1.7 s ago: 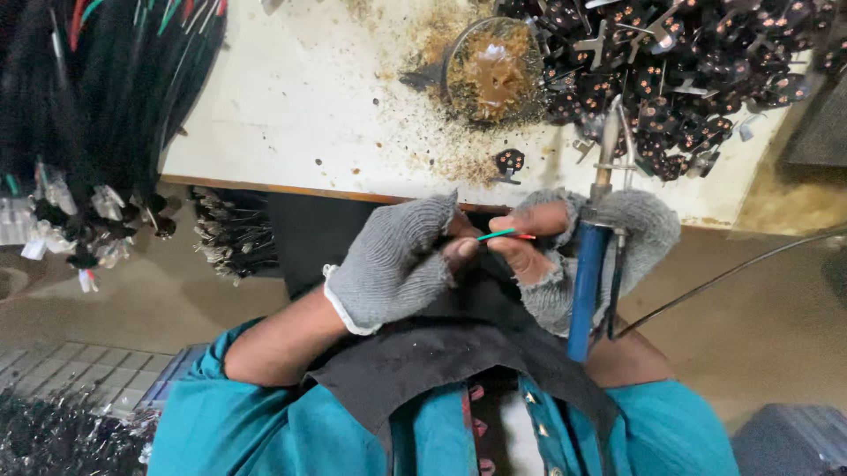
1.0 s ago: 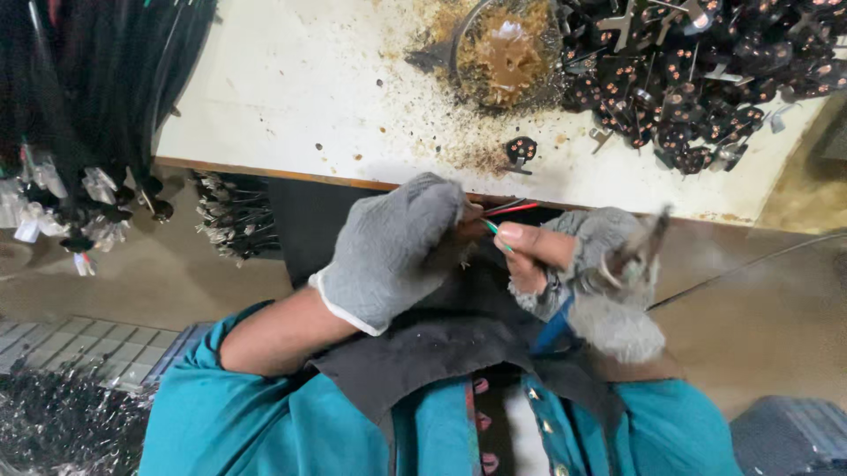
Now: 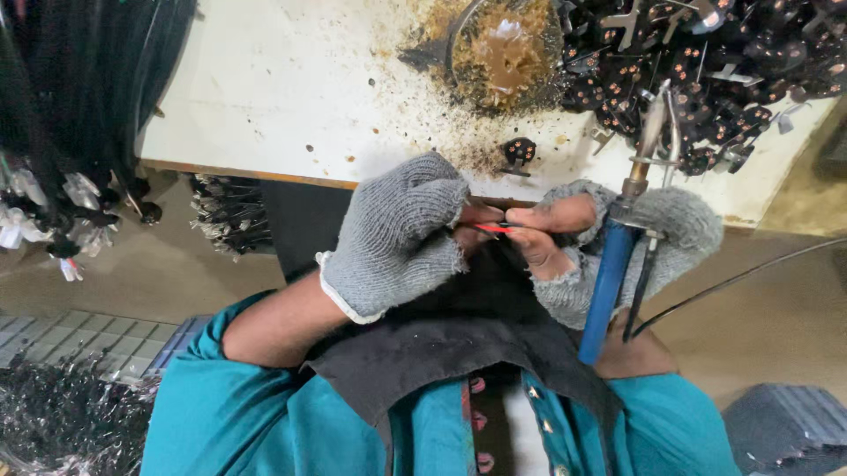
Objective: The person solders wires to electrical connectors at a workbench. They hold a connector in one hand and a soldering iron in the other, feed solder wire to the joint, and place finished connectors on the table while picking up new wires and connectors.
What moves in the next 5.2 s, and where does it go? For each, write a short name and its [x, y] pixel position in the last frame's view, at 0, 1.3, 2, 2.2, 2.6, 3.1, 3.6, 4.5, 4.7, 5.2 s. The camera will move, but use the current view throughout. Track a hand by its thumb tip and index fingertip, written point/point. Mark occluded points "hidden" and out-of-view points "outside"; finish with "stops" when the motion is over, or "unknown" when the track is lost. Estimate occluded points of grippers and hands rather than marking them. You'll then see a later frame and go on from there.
blue-handled soldering iron: [623, 227] [802, 40] outside outside outside outside outside outside outside outside
black cable with red and green wires: [457, 225] outside outside outside outside outside outside outside outside outside
black connector with copper contacts: [519, 152] [633, 60] outside stops
left hand: [480, 243]/[467, 212] outside outside outside outside outside outside outside outside outside
right hand: [494, 216]/[478, 223] [703, 34]/[728, 10] outside outside outside outside [805, 2]/[810, 65] outside [830, 20]/[836, 82] outside

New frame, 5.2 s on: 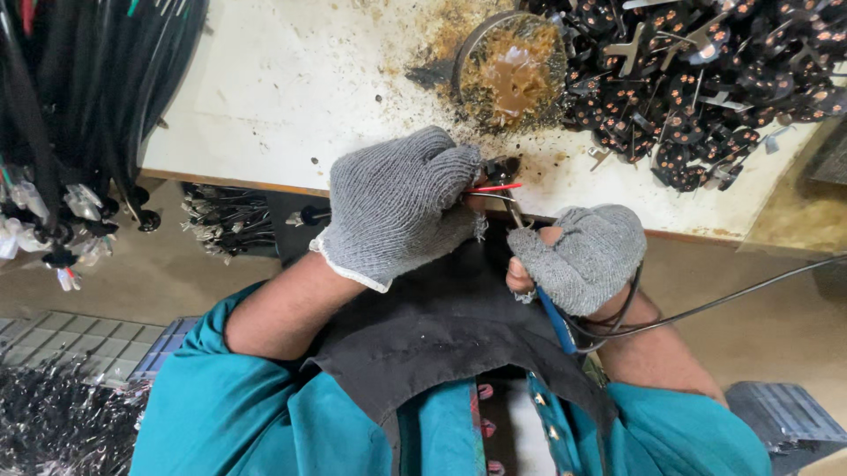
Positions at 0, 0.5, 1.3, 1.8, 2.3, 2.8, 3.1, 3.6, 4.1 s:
blue-handled soldering iron: [537, 267] [601, 235] [620, 205] [623, 231] [626, 235] [652, 289] [690, 255] [678, 259] [687, 313]
black cable with red and green wires: [457, 193] [465, 188] [475, 191] [473, 214] [486, 235] [489, 261] [429, 111] [435, 120] [445, 302]
black connector with copper contacts: [498, 171] [498, 171] [513, 166] [513, 161] [511, 177] [496, 188] outside [449, 8] [483, 158]
left hand: [474, 215]/[471, 174] [480, 209]/[480, 167] [491, 202]/[485, 170] [497, 233]/[482, 203] [488, 263]/[494, 238] [499, 282]/[493, 278] [513, 112]/[477, 130] [510, 110]/[480, 115] [521, 289]/[494, 292]
right hand: [514, 248]/[528, 277] [540, 225]/[550, 234] [513, 205]/[539, 191] [531, 204]/[540, 207] [532, 234]/[544, 234] [550, 258]/[568, 252] [586, 205]/[603, 200] [571, 215]/[590, 209] [577, 265]/[603, 255]

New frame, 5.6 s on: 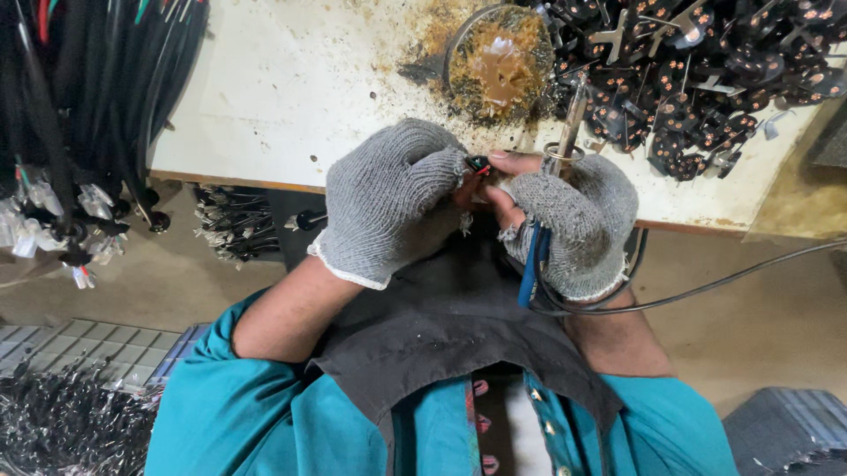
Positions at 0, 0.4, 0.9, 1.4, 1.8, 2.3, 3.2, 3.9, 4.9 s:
blue-handled soldering iron: [551, 198] [555, 260] [526, 261] [511, 271] [527, 284] [511, 280] [669, 272] [640, 285] [558, 266]
black cable with red and green wires: [453, 178] [458, 199] [438, 176] [427, 197] [430, 197] [430, 203] [445, 224] [451, 230] [452, 235]
black connector with copper contacts: [478, 164] [485, 187] [466, 165] [457, 184] [460, 183] [458, 190] [473, 213] [479, 219] [480, 225]
left hand: [467, 193]/[460, 174] [466, 220]/[463, 189] [451, 207]/[452, 162] [451, 207]/[442, 173] [451, 209]/[445, 171] [450, 213]/[441, 183] [460, 235]/[455, 208] [467, 241]/[463, 213] [465, 246]/[457, 222]
right hand: [495, 186]/[496, 169] [511, 270]/[526, 221] [491, 247]/[503, 236] [483, 254]/[505, 270] [495, 276]/[504, 252] [484, 261]/[501, 289] [606, 220]/[631, 213] [542, 236]/[570, 253] [510, 232]/[515, 234]

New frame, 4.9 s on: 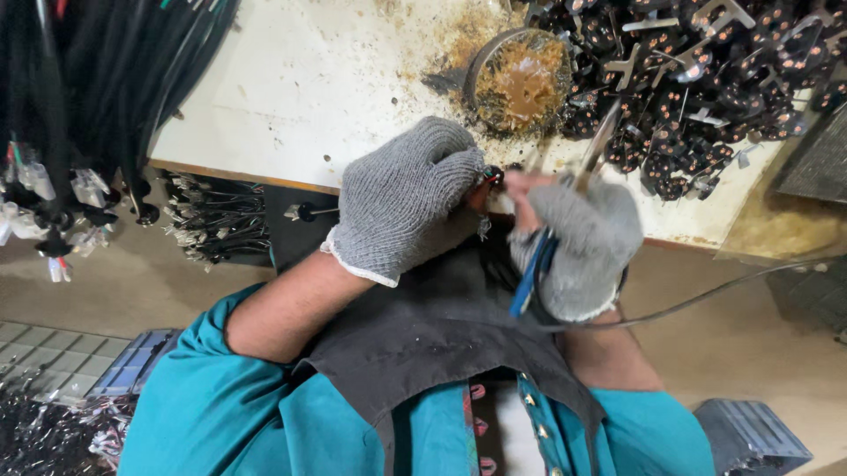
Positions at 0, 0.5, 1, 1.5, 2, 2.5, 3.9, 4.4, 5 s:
blue-handled soldering iron: [562, 214] [557, 225] [623, 251] [608, 252] [651, 273] [618, 257] [623, 257] [678, 304] [709, 336]
black cable with red and green wires: [466, 185] [471, 184] [504, 215] [496, 216] [453, 238] hidden hidden hidden hidden
black connector with copper contacts: [492, 176] [499, 174] [534, 205] [534, 218] [563, 227] hidden hidden hidden hidden
black connector with copper contacts: [524, 171] [524, 169] [552, 184] [540, 183] [540, 183] [550, 191] [533, 199] [505, 199] [505, 199]
black cable with red and green wires: hidden hidden hidden hidden hidden hidden [30, 166] [491, 286] [515, 307]
left hand: [476, 199]/[473, 170] [483, 198]/[485, 168] [513, 227]/[508, 202] [498, 232]/[500, 208] [434, 265]/[447, 224] unknown
right hand: [519, 185]/[526, 184] [516, 199]/[518, 197] [558, 211]/[567, 216] [569, 232]/[548, 207] [558, 240]/[593, 220] [592, 239]/[594, 241] [554, 226]/[582, 252] [566, 294]/[577, 260] [613, 384]/[604, 308]

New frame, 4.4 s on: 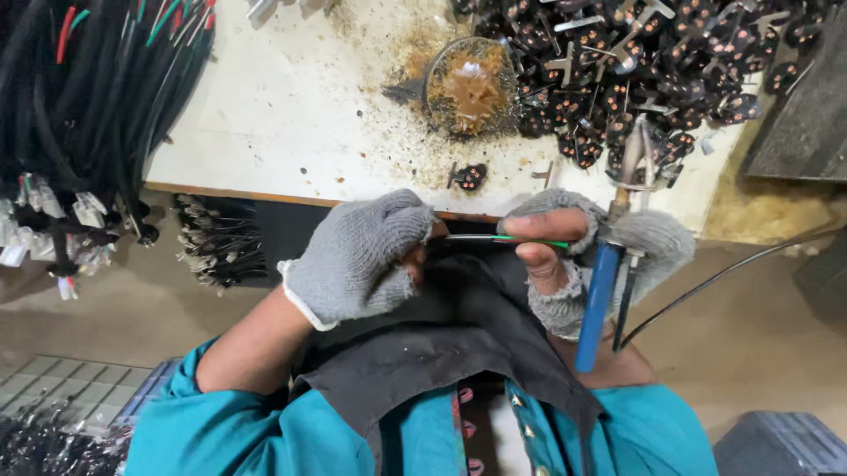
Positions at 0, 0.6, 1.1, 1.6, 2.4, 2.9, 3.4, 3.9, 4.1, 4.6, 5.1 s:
blue-handled soldering iron: [613, 245] [613, 252] [594, 254] [606, 266] [604, 254] [583, 237] [579, 220] [579, 216] [575, 210] [551, 162] [519, 151]
black connector with copper contacts: [468, 177] [468, 177] [468, 177] [468, 177] [468, 177] [468, 177] [468, 177] [468, 177] [468, 177] [467, 153] [466, 144]
black cable with red and green wires: [434, 238] [445, 247] [446, 241] [446, 226] [420, 214] [420, 216] [413, 209] [422, 206] [423, 205] [358, 88] [367, 51]
left hand: [411, 274]/[428, 237] [454, 252]/[448, 248] [455, 247]/[452, 241] [434, 256]/[437, 226] [444, 226]/[446, 208] [435, 239]/[447, 209] [437, 231]/[434, 204] [443, 220]/[441, 189] [436, 231]/[434, 192] [412, 85]/[386, 91] [425, 53]/[403, 48]
right hand: [509, 244]/[520, 214] [528, 304]/[527, 242] [494, 275]/[513, 240] [505, 255]/[524, 242] [501, 245]/[520, 232] [483, 231]/[499, 220] [490, 230]/[498, 208] [483, 219]/[496, 206] [483, 216]/[499, 206] [490, 152]/[493, 136] [469, 143]/[476, 145]

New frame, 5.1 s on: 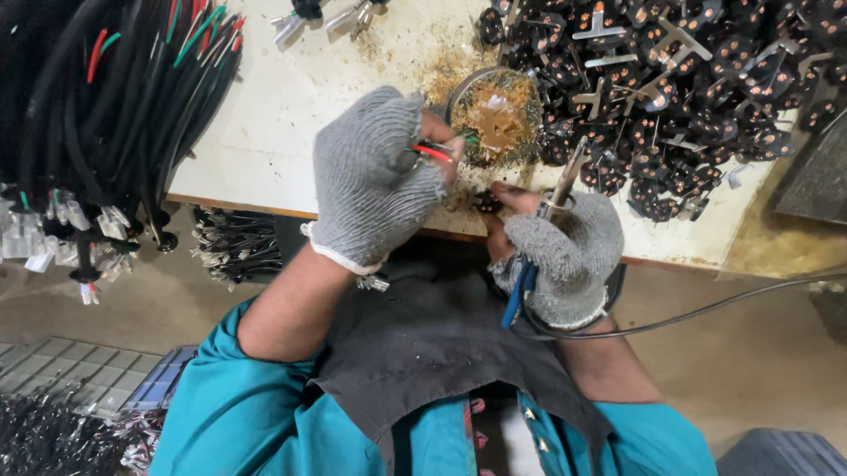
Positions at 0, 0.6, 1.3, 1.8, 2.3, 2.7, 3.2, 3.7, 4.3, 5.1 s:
blue-handled soldering iron: [543, 234] [557, 299] [537, 300] [522, 297] [532, 311] [519, 300] [519, 305] [529, 311] [591, 301] [559, 275]
black connector with copper contacts: [488, 201] [485, 215] [485, 215] [485, 215] [485, 215] [485, 215] [485, 215] [485, 215] [485, 215] [491, 223]
black cable with red and green wires: [408, 145] [438, 241] [448, 233] [446, 234] [445, 241] [445, 234] [447, 245] [446, 248] stops
left hand: [461, 147]/[441, 146] [462, 253]/[448, 240] [463, 249]/[462, 224] [461, 250]/[457, 223] [457, 256]/[457, 228] [457, 253]/[454, 220] [461, 261]/[452, 235] [461, 263]/[455, 234] [464, 266]/[458, 239] [468, 265]/[462, 237]
right hand: [496, 219]/[503, 228] [530, 284]/[546, 257] [505, 293]/[515, 268] [500, 271]/[510, 296] [509, 296]/[515, 280] [494, 295]/[500, 284] [497, 288]/[515, 310] [502, 298]/[512, 294] [532, 267]/[549, 261] [510, 255]/[519, 247]

